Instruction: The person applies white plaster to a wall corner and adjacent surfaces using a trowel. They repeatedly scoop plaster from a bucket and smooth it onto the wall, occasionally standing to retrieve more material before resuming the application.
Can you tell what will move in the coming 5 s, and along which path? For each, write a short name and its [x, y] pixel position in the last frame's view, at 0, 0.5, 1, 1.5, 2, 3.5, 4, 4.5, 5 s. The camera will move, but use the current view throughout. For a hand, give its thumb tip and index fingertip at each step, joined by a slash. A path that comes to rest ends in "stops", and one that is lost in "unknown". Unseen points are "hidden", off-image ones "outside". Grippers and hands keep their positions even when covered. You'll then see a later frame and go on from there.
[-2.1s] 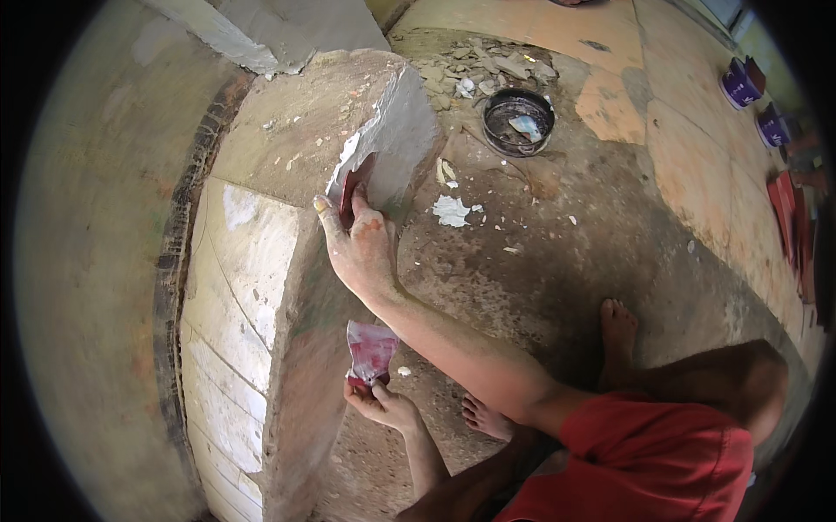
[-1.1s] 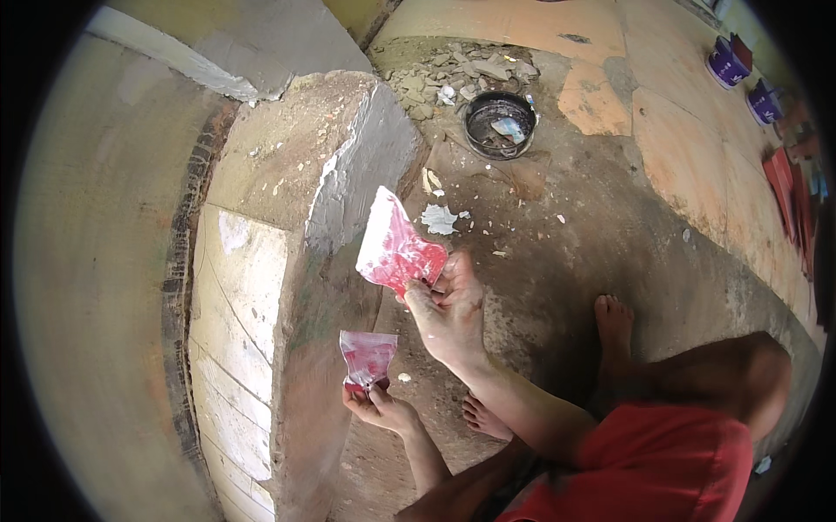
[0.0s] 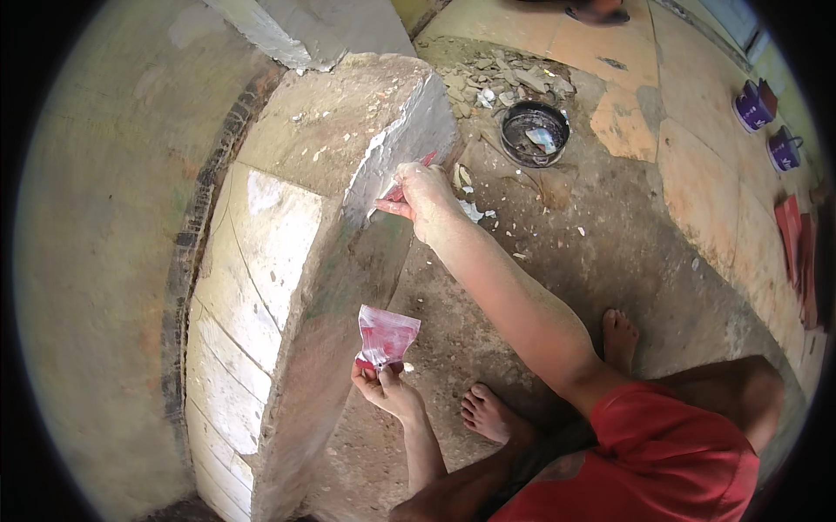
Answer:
red plastic plaster scraper: [398, 187] [405, 128] [397, 135] [440, 216] [455, 324] [444, 223] [464, 162] [435, 152] [456, 163]
red plastic plaster scraper: [384, 338] [396, 332] [399, 330] [395, 323] [401, 300] [371, 362] [374, 367] [369, 378] [372, 378]
left hand: [386, 369]/[364, 356] [395, 362]/[375, 348] [399, 359]/[379, 343] [375, 350]/[363, 327] [383, 321]/[374, 291] [364, 386]/[349, 378] [368, 389]/[352, 384] [365, 398]/[348, 393] [370, 397]/[353, 391]
right hand: [398, 173]/[395, 174] [417, 118]/[410, 117] [412, 171]/[406, 141] [467, 242]/[448, 234] [467, 325]/[444, 314] [445, 225]/[439, 225] [461, 165]/[453, 160] [450, 147]/[443, 144] [470, 170]/[463, 168]

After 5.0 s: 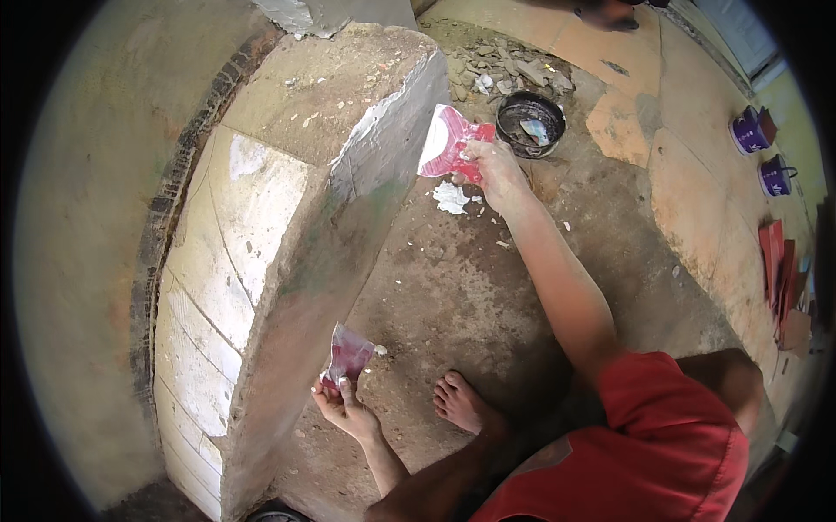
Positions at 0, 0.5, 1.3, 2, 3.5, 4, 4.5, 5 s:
red plastic plaster scraper: [452, 144] [480, 226] [537, 231] [486, 193] [450, 218] [447, 188] [391, 223] [392, 156]
red plastic plaster scraper: [346, 359] [359, 347] [357, 350] [415, 327] [407, 337] stops
left hand: [344, 378]/[326, 371] [352, 368]/[334, 360] [351, 371]/[334, 363] [397, 337]/[387, 325] [393, 348]/[382, 337] [387, 354]/[375, 343] [386, 356]/[374, 344] [393, 358]/[381, 345]
right hand: [465, 152]/[459, 149] [485, 228]/[483, 227] [542, 232]/[546, 235] [493, 188]/[501, 190] [458, 220]/[457, 220] [456, 198]/[453, 191] [394, 241]/[398, 221] [385, 178]/[381, 185]

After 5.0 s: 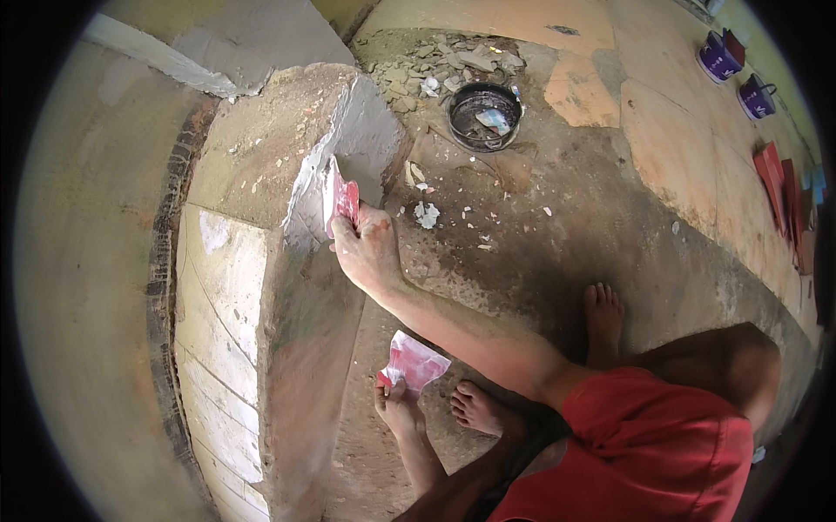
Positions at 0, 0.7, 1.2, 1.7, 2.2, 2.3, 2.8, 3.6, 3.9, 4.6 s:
red plastic plaster scraper: [341, 197] [390, 201] [333, 157] [366, 132] [390, 151] [380, 128] [389, 105] [333, 211] [376, 232] [412, 138]
red plastic plaster scraper: [413, 364] [406, 365] [410, 372] [408, 375] [408, 374] [409, 377] [406, 370] [406, 370] [392, 396] [394, 423]
left hand: [401, 383]/[387, 372] [395, 383]/[381, 373] [398, 387]/[384, 378] [399, 391]/[384, 382] [399, 392]/[385, 382] [400, 392]/[385, 382] [397, 392]/[383, 380] [397, 390]/[380, 381] [387, 411]/[372, 405] [393, 438]/[380, 435]
right hand: [339, 221]/[339, 228] [387, 218]/[384, 215] [337, 179]/[342, 181] [359, 168]/[372, 142] [389, 137]/[387, 145] [373, 140]/[378, 143] [391, 132]/[396, 107] [348, 242]/[337, 202] [387, 259]/[380, 246] [416, 165]/[413, 161]

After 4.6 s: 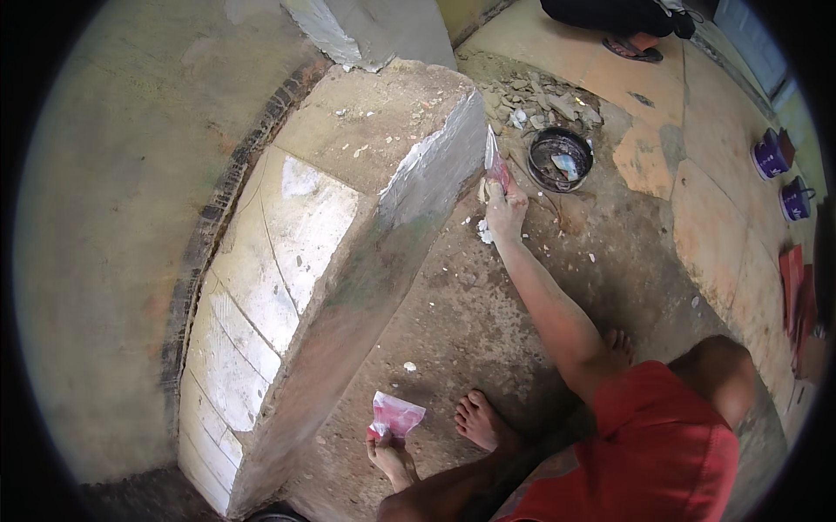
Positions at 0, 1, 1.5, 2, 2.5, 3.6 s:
red plastic plaster scraper: [495, 162] hidden hidden hidden hidden [555, 284]
red plastic plaster scraper: [393, 416] hidden hidden hidden hidden [404, 466]

